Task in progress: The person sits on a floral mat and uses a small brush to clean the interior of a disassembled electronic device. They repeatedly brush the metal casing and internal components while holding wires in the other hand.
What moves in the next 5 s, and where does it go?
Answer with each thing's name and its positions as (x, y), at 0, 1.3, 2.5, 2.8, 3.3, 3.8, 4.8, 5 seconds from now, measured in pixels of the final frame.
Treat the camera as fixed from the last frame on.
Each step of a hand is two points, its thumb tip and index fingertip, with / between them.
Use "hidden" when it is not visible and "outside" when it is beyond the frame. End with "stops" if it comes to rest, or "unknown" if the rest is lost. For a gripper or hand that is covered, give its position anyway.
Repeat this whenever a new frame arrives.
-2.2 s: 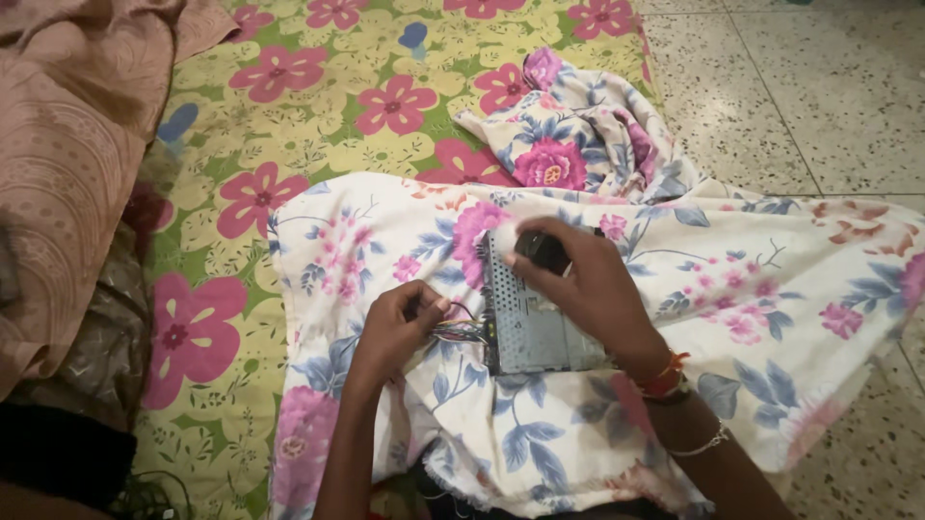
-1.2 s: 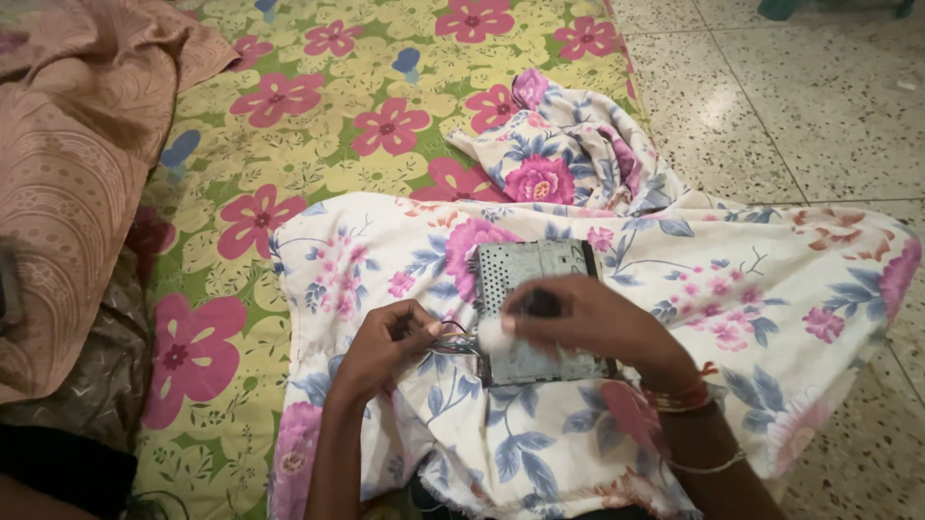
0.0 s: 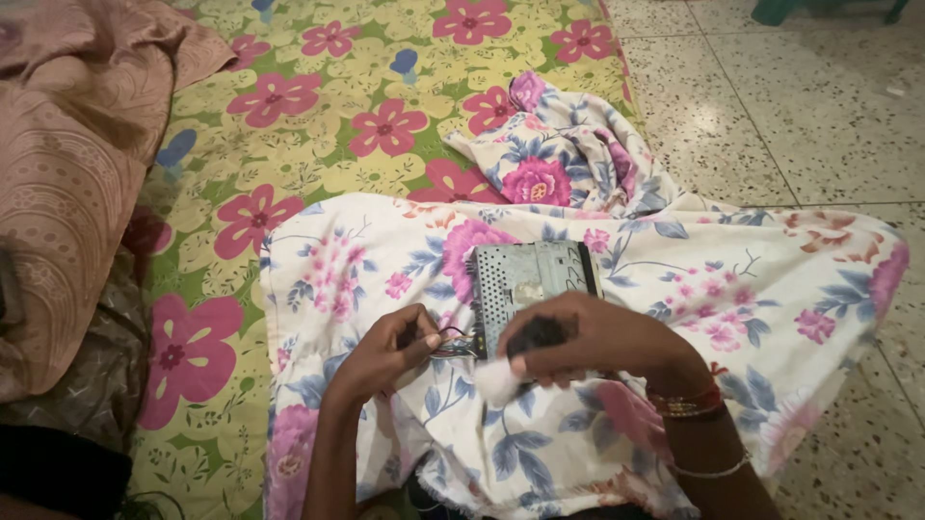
small brush with black handle and white bristles: (520, 354) (525, 327) (539, 273) (531, 287) (532, 284) (518, 307) (527, 286) (511, 349)
left hand: (437, 341)/(427, 347) (446, 347)/(435, 353) (445, 323)/(439, 336) (446, 326)/(438, 341) stops
right hand: (518, 366)/(504, 354) (521, 338)/(512, 327) (524, 279)/(526, 276) (515, 293)/(515, 291) (519, 292)/(519, 287) (508, 312)/(506, 307) (511, 300)/(512, 296) (500, 337)/(502, 335)

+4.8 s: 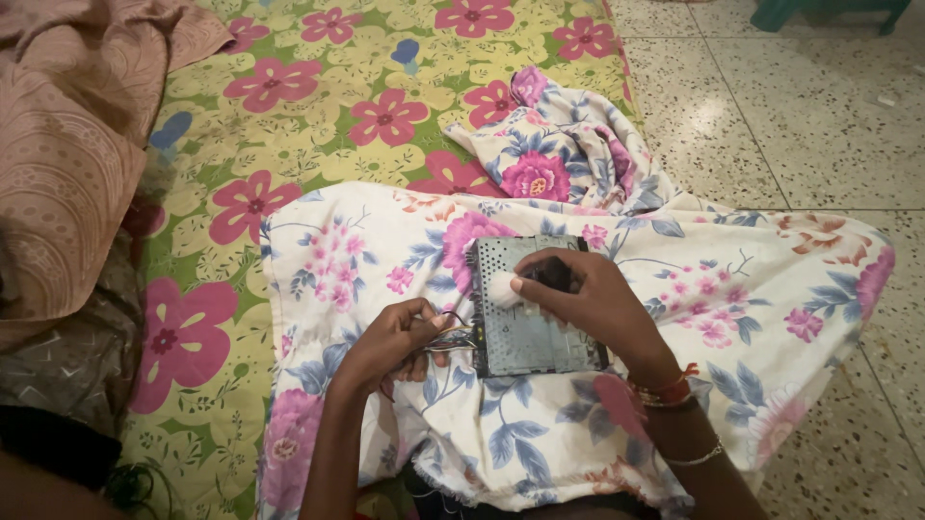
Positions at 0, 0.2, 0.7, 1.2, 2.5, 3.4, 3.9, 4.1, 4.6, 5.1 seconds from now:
small brush with black handle and white bristles: (530, 279) (513, 340) (517, 319) (518, 249) (522, 285) (532, 307) (527, 299) (527, 295) (531, 286) (535, 282)
left hand: (445, 319)/(436, 334) (448, 323)/(439, 339) (447, 319)/(440, 334) (449, 318)/(438, 335) (450, 319)/(440, 334) (436, 317)/(435, 328) (434, 304)/(442, 314) (434, 302)/(442, 309) (436, 304)/(446, 310) (425, 306)/(427, 312)
right hand: (515, 292)/(515, 288) (503, 329)/(504, 327) (510, 320)/(509, 318) (496, 266)/(504, 231) (511, 299)/(512, 294) (524, 315)/(521, 311) (517, 308)/(516, 301) (516, 301)/(517, 297) (520, 294)/(520, 288) (527, 289)/(526, 283)

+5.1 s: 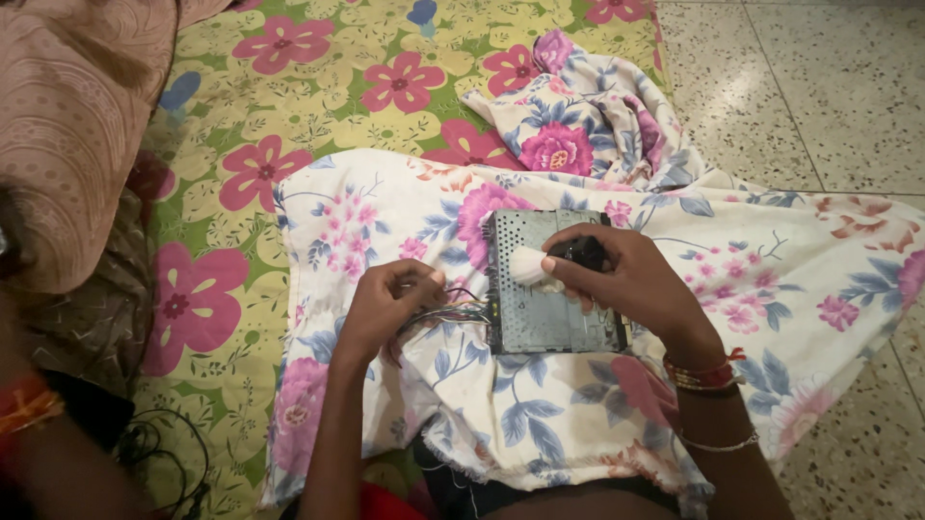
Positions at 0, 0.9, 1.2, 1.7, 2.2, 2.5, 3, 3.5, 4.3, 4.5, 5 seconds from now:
small brush with black handle and white bristles: (556, 259) (550, 235) (539, 205) (528, 227) (535, 254) (523, 218) (530, 207) (538, 214) (531, 232) (564, 212) (550, 227)
left hand: (439, 280)/(441, 286) (452, 293)/(449, 298) (456, 301)/(454, 303) (458, 304)/(454, 306) (460, 307)/(454, 308) (458, 304)/(453, 306) (455, 303)/(451, 307) (457, 304)/(452, 306) (455, 296)/(450, 301) (459, 300)/(451, 316) (484, 329)/(478, 290)
right hand: (549, 265)/(547, 259) (539, 259)/(536, 234) (523, 224)/(529, 202) (515, 249)/(516, 236) (526, 272)/(524, 258) (510, 232)/(517, 216) (512, 220)/(523, 197) (518, 217)/(527, 210) (517, 225)/(521, 227) (549, 210)/(554, 219) (533, 227)/(538, 232)

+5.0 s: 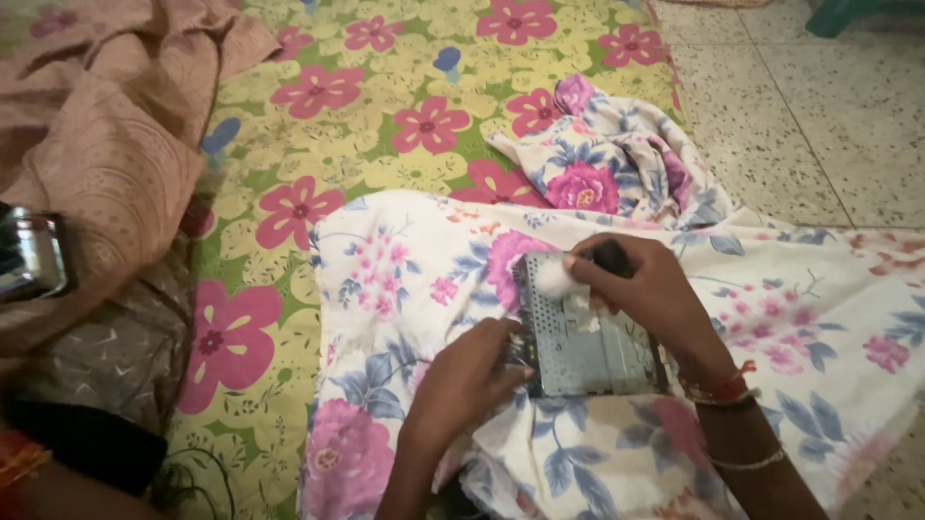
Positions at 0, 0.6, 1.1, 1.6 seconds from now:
small brush with black handle and white bristles: (585, 266) (570, 290) (577, 259) (567, 277)
left hand: (522, 368)/(513, 328) (507, 375)/(502, 350) (525, 366)/(505, 355) (523, 370)/(506, 356)
right hand: (569, 267)/(572, 270) (554, 291)/(556, 295) (560, 276)/(561, 270) (548, 279)/(553, 277)

